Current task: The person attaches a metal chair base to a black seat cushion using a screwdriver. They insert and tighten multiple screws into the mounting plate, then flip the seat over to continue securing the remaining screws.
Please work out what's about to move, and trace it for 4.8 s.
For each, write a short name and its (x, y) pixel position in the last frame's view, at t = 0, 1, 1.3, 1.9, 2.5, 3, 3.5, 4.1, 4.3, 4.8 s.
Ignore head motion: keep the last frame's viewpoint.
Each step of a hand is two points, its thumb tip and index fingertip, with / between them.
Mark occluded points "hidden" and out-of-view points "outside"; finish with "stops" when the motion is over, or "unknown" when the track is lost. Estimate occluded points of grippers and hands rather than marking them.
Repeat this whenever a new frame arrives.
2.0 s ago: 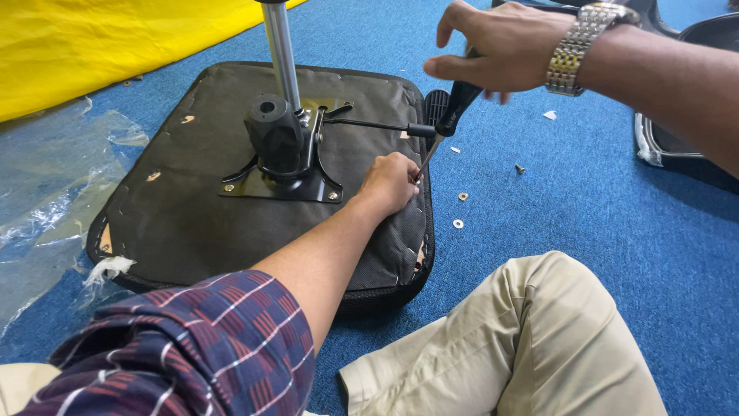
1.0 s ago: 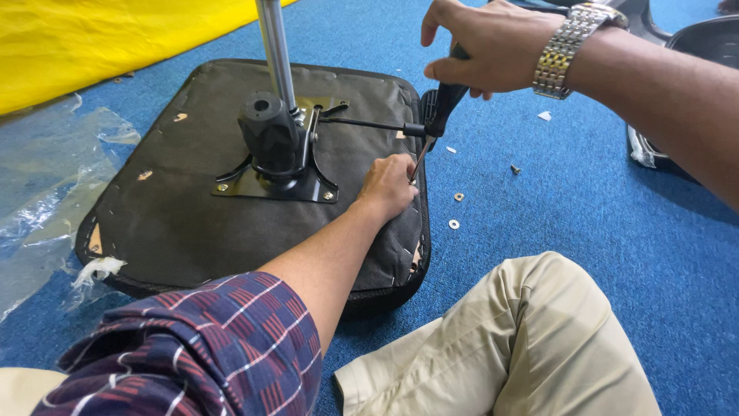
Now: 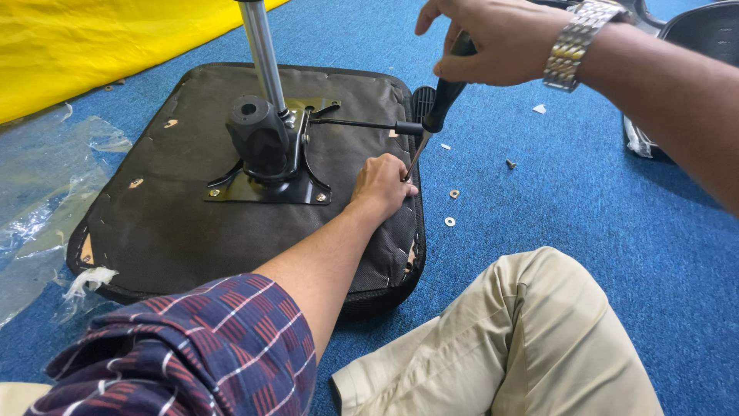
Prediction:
black-handled screwdriver: (439, 111) (437, 111) (437, 106) (435, 109) (427, 108) (426, 112) (435, 113) (439, 116) (436, 116) (467, 110)
dark metal screw: (405, 181) (410, 179) (410, 177) (413, 180) (410, 177) (407, 179) (406, 181) (408, 182) (411, 182) (379, 199)
left hand: (417, 189)/(407, 186) (417, 185)/(409, 183) (421, 183)/(409, 183) (418, 186)/(409, 178) (418, 184)/(414, 178) (416, 186)/(413, 184) (416, 187)/(410, 181) (417, 191)/(411, 186) (422, 191)/(406, 186) (393, 203)/(390, 202)
right hand: (442, 69)/(429, 26) (428, 80)/(406, 19) (433, 73)/(421, 12) (421, 81)/(406, 23) (421, 65)/(421, 39) (432, 73)/(410, 36) (423, 81)/(459, 49) (443, 93)/(437, 65) (414, 83)/(442, 53) (502, 48)/(509, 55)

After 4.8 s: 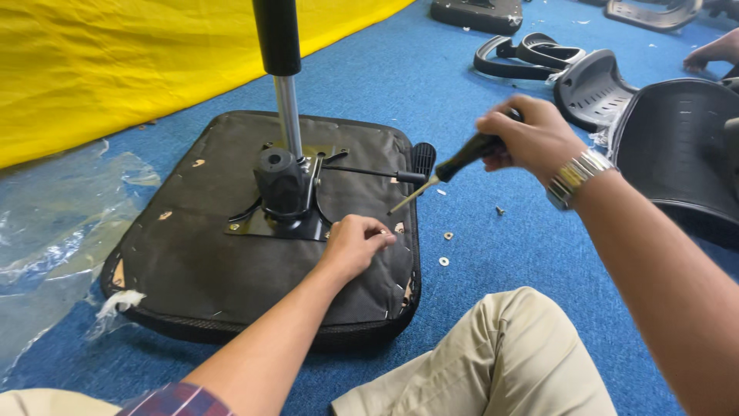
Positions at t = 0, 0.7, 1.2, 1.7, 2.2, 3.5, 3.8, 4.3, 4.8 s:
black-handled screwdriver: (455, 164) (511, 205) (475, 230) (349, 197) (328, 191) (295, 197) (311, 190) (290, 192) (290, 194)
dark metal screw: (380, 233) (420, 253) (448, 267) hidden hidden hidden hidden hidden hidden
left hand: (392, 238)/(389, 237) (445, 257)/(451, 253) (349, 261)/(341, 241) (308, 287)/(303, 256) (308, 279)/(300, 251) (318, 236)/(320, 230) stops
right hand: (482, 119)/(488, 123) (557, 185)/(556, 189) (525, 213)/(522, 218) (358, 167)/(378, 157) (328, 158)/(354, 141) (288, 180)/(265, 146) (299, 164)/(301, 138) (273, 182)/(266, 134) (277, 187)/(271, 154)

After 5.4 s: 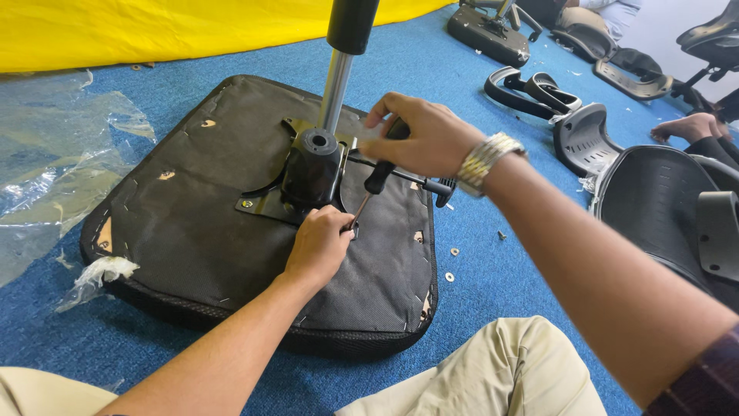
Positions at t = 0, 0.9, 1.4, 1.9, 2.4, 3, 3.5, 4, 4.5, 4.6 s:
right hand: (370, 149)/(381, 129) (375, 159)/(384, 114) (378, 132)/(413, 142) (374, 129)/(401, 123) (383, 132)/(413, 141) (355, 168)/(347, 114) (366, 151)/(365, 97) (379, 158)/(364, 104) (379, 158)/(368, 99) (379, 144)/(402, 111)

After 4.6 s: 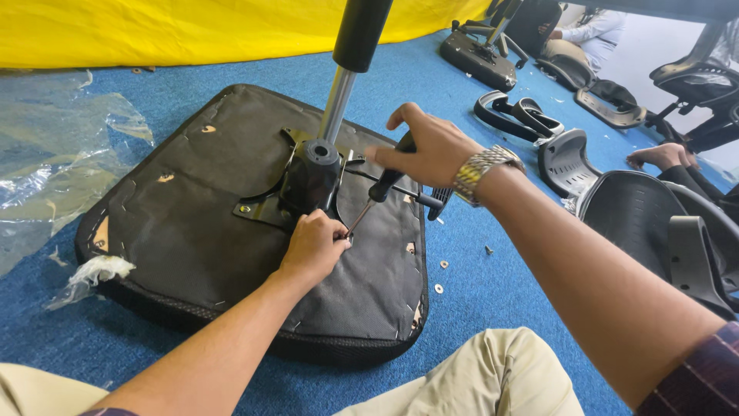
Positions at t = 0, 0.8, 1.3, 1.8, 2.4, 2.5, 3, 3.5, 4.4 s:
right hand: (378, 158)/(400, 129) (378, 147)/(409, 155) (386, 146)/(412, 140) (370, 163)/(369, 134) (378, 155)/(391, 142) (384, 141)/(408, 142) (383, 145)/(408, 140) (384, 152)/(391, 135) (389, 150)/(392, 133)

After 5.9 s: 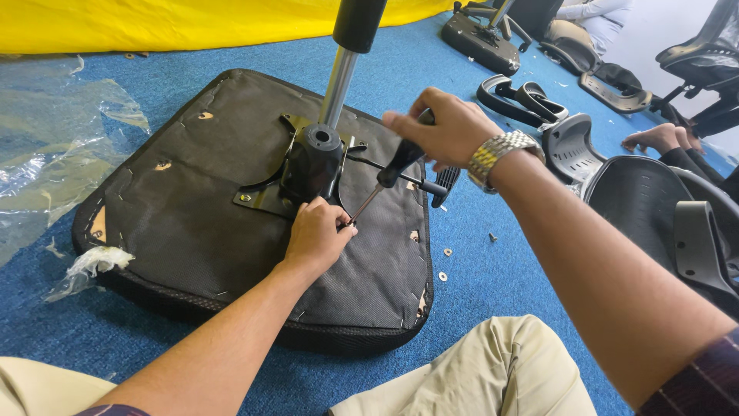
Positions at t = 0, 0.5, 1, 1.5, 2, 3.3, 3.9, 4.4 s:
black-handled screwdriver: (391, 172) (395, 173) (389, 168) (388, 168) (404, 151) (541, 193) (291, 124) (257, 118)
dark metal screw: (352, 223) (353, 222) (353, 222) (353, 222) (361, 213) (457, 294) stops
left hand: (355, 230)/(348, 224) (356, 230)/(349, 223) (357, 231)/(348, 224) (358, 231)/(347, 224) (368, 215)/(355, 214) (432, 275)/(431, 258) (248, 196)/(247, 181) (248, 172)/(255, 162)
right hand: (401, 129)/(426, 126) (414, 135)/(421, 126) (392, 142)/(397, 102) (389, 141)/(387, 91) (415, 120)/(425, 86) (574, 153)/(592, 144) (289, 80)/(325, 51) (247, 76)/(282, 60)

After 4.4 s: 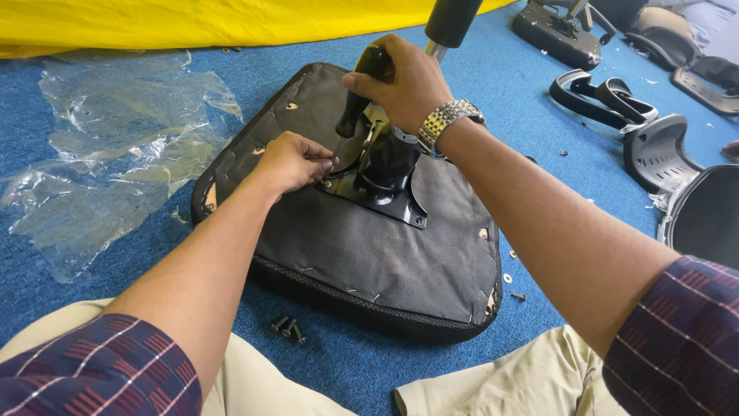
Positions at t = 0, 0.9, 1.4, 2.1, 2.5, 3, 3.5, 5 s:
black-handled screwdriver: (349, 120) (347, 121) (352, 120) (351, 117) (350, 122) (348, 121) (351, 123) (357, 136)
left hand: (328, 168)/(334, 159) (334, 169)/(336, 159) (324, 180)/(329, 169) (326, 184)/(326, 174) stops
right hand: (346, 83)/(375, 66) (349, 98)/(348, 81) (348, 99)/(341, 77) (347, 76)/(361, 76) (346, 82)/(344, 52) (340, 94)/(349, 71) (343, 95)/(344, 61) (353, 106)/(367, 70)

